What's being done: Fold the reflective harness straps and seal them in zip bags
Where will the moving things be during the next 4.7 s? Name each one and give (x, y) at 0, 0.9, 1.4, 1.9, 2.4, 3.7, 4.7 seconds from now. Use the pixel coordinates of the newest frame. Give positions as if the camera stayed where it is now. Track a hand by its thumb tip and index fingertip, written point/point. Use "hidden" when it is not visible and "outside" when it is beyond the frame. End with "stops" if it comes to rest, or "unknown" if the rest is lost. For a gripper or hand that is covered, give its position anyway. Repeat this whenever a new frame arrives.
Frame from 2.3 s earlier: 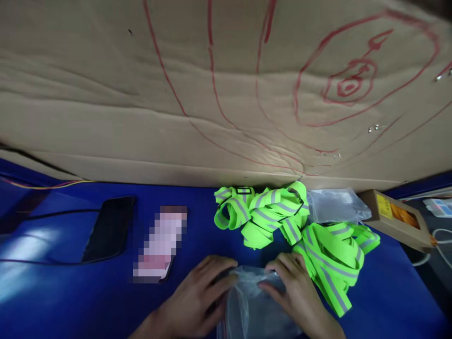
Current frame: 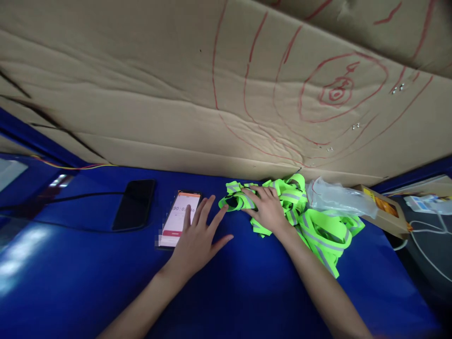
neon green reflective harness: (242, 199) (266, 206) (292, 246) (268, 273) (278, 278) (279, 274) (286, 284)
left hand: (230, 233)/(228, 205) (242, 231)/(251, 203) (210, 230)/(244, 235) (248, 244)/(247, 250) (267, 268)/(255, 205) (254, 250)/(270, 226) (275, 256)/(284, 237)
right hand: (243, 208)/(243, 189) (295, 200)/(278, 198) (344, 241)/(334, 229) (328, 300)/(335, 270) (273, 225)/(269, 218) (288, 257)/(283, 224) (285, 248)/(277, 223)

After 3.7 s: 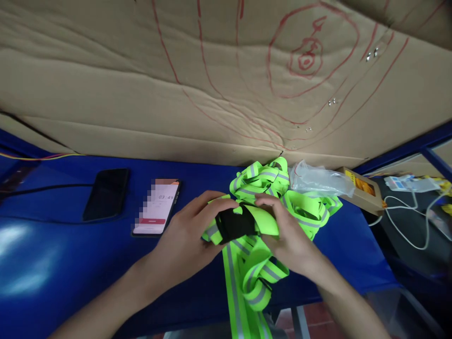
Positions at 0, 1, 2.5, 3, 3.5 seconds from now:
neon green reflective harness: (247, 252) (251, 261) hidden (226, 259) (219, 285)
left hand: (223, 232)/(238, 208) (242, 236)/(250, 218) unknown

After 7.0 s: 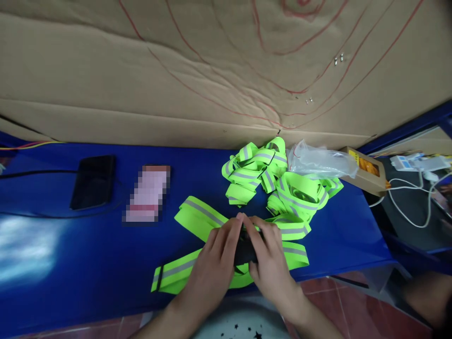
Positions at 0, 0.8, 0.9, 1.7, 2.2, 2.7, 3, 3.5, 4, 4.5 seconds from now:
neon green reflective harness: (233, 250) (230, 263) (229, 266) (224, 231) (225, 215) (231, 219) (225, 217) (226, 216) (228, 223) (237, 228)
left hand: (226, 253)/(243, 217) (229, 309)/(235, 215) (211, 336)/(235, 212) (189, 254)/(222, 227) (220, 180)/(233, 182) (243, 193)/(246, 171) (241, 186)/(230, 151) (238, 181)/(238, 167) (248, 213)/(257, 205) (259, 211)/(260, 199)
right hand: (259, 258)/(244, 218) (269, 311)/(241, 212) (285, 315)/(241, 225) (289, 228)/(247, 219) (246, 209)/(234, 182) (240, 178)/(242, 179) (227, 184)/(222, 176) (232, 178)/(219, 166) (242, 219)/(232, 174) (243, 192)/(226, 169)

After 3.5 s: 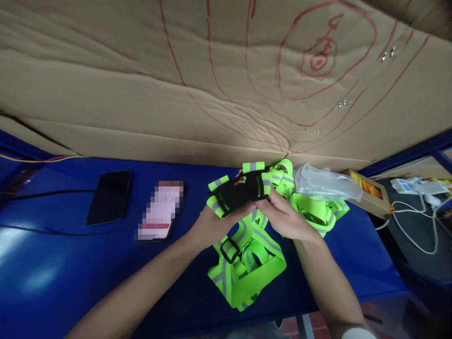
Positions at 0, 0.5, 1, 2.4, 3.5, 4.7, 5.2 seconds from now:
neon green reflective harness: (246, 237) (249, 245) (259, 251) (249, 229) (250, 225) (220, 184) (214, 179)
left hand: (258, 204)/(254, 188) (267, 235)/(273, 227) (278, 234)/(276, 220) (241, 225)/(276, 213) (256, 233)/(265, 213) (219, 171)/(220, 161) (219, 171)/(224, 165)
right hand: (252, 201)/(239, 188) (264, 241)/(254, 198) (265, 215)/(253, 195) (273, 211)/(259, 198) (263, 219)/(258, 191) (250, 224)/(249, 201) (236, 224)/(247, 205)

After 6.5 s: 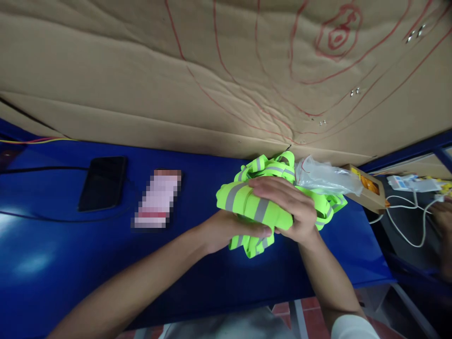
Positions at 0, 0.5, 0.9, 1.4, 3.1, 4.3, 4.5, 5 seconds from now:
neon green reflective harness: (253, 213) (250, 209) (260, 213) (254, 193) (214, 199) (206, 196) (201, 193) (216, 205)
single clear zip bag: hidden hidden hidden hidden hidden (252, 172) (244, 171) (252, 182)
left hand: (276, 237)/(272, 216) (258, 212)/(267, 200) (265, 243)/(269, 216) (246, 197)/(250, 172) (212, 211)/(210, 185) (211, 205)/(200, 185) (207, 203)/(194, 185) (220, 216)/(213, 190)
right hand: (262, 216)/(256, 193) (279, 207)/(257, 194) (269, 234)/(254, 180) (255, 198)/(246, 172) unknown

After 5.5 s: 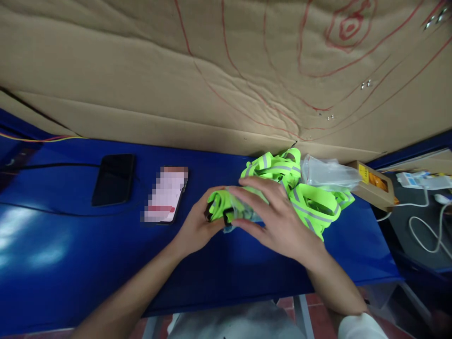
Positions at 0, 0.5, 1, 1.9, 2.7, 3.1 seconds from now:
neon green reflective harness: (226, 207) (233, 217) (232, 236) (238, 240) (226, 240) (230, 243)
single clear zip bag: (244, 211) (239, 245) (231, 233) (237, 236) (225, 238) (229, 241)
left hand: (231, 218)/(230, 193) (226, 219)/(227, 180) (233, 218)/(235, 189) (230, 199)/(242, 203) (227, 193)/(236, 203) (224, 197)/(236, 208)
right hand: (236, 222)/(227, 195) (238, 212)/(229, 185) (248, 220)/(238, 210) (262, 214)/(260, 210) (254, 222)/(255, 223) (259, 218)/(261, 223)

